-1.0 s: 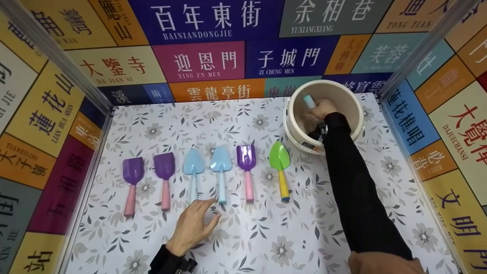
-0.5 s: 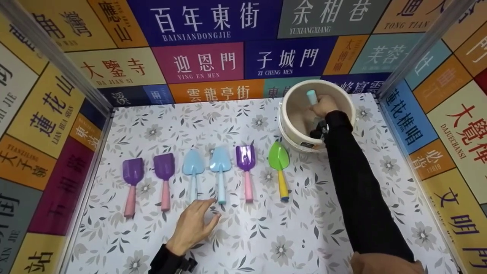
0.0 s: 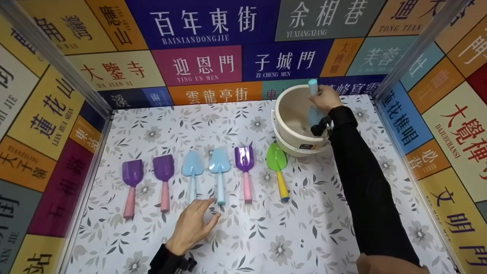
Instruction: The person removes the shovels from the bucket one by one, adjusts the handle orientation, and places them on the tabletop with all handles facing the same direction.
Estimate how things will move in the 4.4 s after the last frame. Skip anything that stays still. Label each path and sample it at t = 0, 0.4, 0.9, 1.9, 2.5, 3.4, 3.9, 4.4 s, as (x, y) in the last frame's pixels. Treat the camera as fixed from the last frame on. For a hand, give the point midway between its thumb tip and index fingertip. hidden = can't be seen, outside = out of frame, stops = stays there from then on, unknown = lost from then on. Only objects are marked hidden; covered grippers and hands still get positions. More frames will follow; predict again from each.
light blue toy shovel: (314, 104) (316, 97) (323, 110) (332, 155) (290, 177) (270, 190) (265, 188) (251, 177)
left hand: (222, 203) (222, 203) (222, 205) (222, 199) (239, 183) (250, 186) (248, 184) (233, 172)
right hand: (316, 91) (317, 84) (323, 99) (338, 149) (302, 168) (288, 181) (285, 180) (293, 169)

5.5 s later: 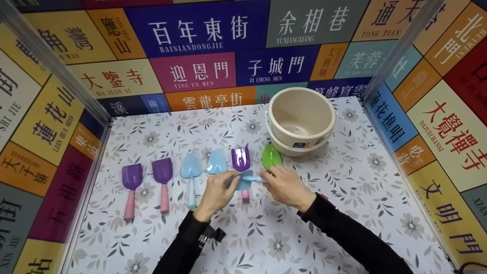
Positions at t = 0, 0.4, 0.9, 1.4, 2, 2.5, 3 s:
light blue toy shovel: (253, 179) (253, 176) (280, 162) (311, 168) (313, 180) (307, 182) (307, 182)
left hand: (245, 172) (244, 169) (226, 169) (206, 181) (199, 188) stops
right hand: (266, 176) (268, 173) (293, 166) (317, 175) (319, 186) (311, 185) (310, 186)

